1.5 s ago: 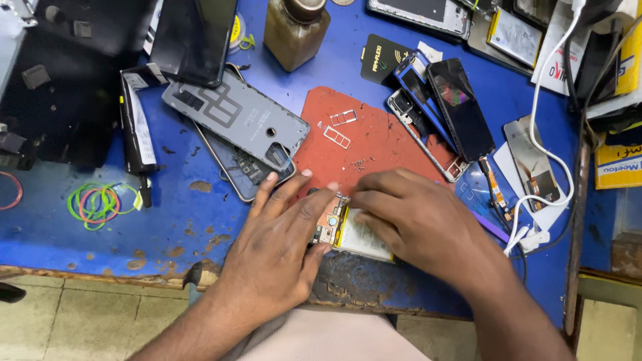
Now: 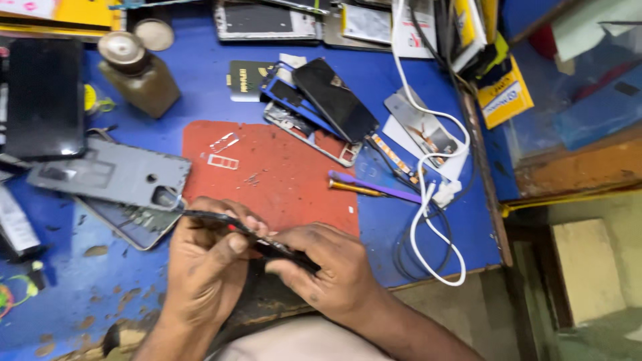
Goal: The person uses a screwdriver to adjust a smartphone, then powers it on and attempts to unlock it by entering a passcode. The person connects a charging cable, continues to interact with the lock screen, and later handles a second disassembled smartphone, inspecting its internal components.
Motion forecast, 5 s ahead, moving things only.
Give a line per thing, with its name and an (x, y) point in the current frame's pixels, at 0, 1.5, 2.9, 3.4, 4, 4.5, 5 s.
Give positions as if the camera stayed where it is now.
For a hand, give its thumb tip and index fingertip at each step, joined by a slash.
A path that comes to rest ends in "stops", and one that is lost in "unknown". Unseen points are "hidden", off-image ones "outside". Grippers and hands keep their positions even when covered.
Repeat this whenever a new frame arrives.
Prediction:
black Oppo smartphone: (253, 239) (241, 244) (234, 238) stops
gold precision screwdriver: (356, 189) (347, 245) (316, 249) stops
left hand: (236, 242)/(225, 221) (220, 244)/(208, 225) (216, 238)/(203, 220) stops
right hand: (273, 269)/(281, 244) (326, 250)/(338, 233) (294, 253)/(304, 239) stops

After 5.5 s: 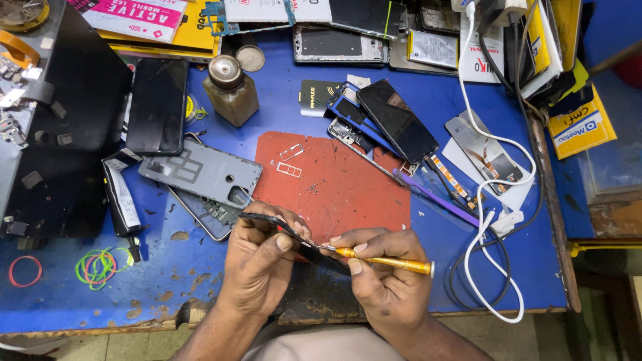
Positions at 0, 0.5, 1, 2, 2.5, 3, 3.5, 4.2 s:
black Oppo smartphone: (300, 241) (301, 240) (296, 207) (324, 141) (316, 147) (310, 146) (320, 145) (321, 149)
gold precision screwdriver: (380, 259) (436, 238) (393, 203) (381, 191) (374, 183) stops
left hand: (286, 240)/(277, 222) (284, 236)/(275, 220) (287, 192)/(283, 173) (273, 117)/(345, 122) (268, 124)/(339, 129) (267, 121)/(333, 125) (279, 126)/(342, 131) (279, 128)/(341, 132)
right hand: (355, 262)/(365, 250) (404, 236)/(416, 223) (395, 222)/(397, 195) (349, 187)/(336, 158) (385, 150)/(386, 152) (373, 155)/(376, 157) (374, 154)/(375, 154) (380, 156)/(377, 149)

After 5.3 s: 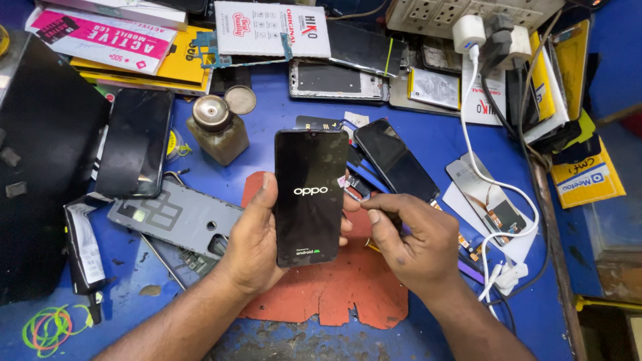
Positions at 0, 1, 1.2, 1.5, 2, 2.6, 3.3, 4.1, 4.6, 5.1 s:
right hand: (375, 210)/(370, 202) (373, 210)/(370, 201) (372, 210)/(369, 201) (369, 212)/(366, 204) (368, 211)/(365, 207) (367, 213)/(364, 208) (367, 215)/(363, 208) (366, 216)/(364, 209) stops

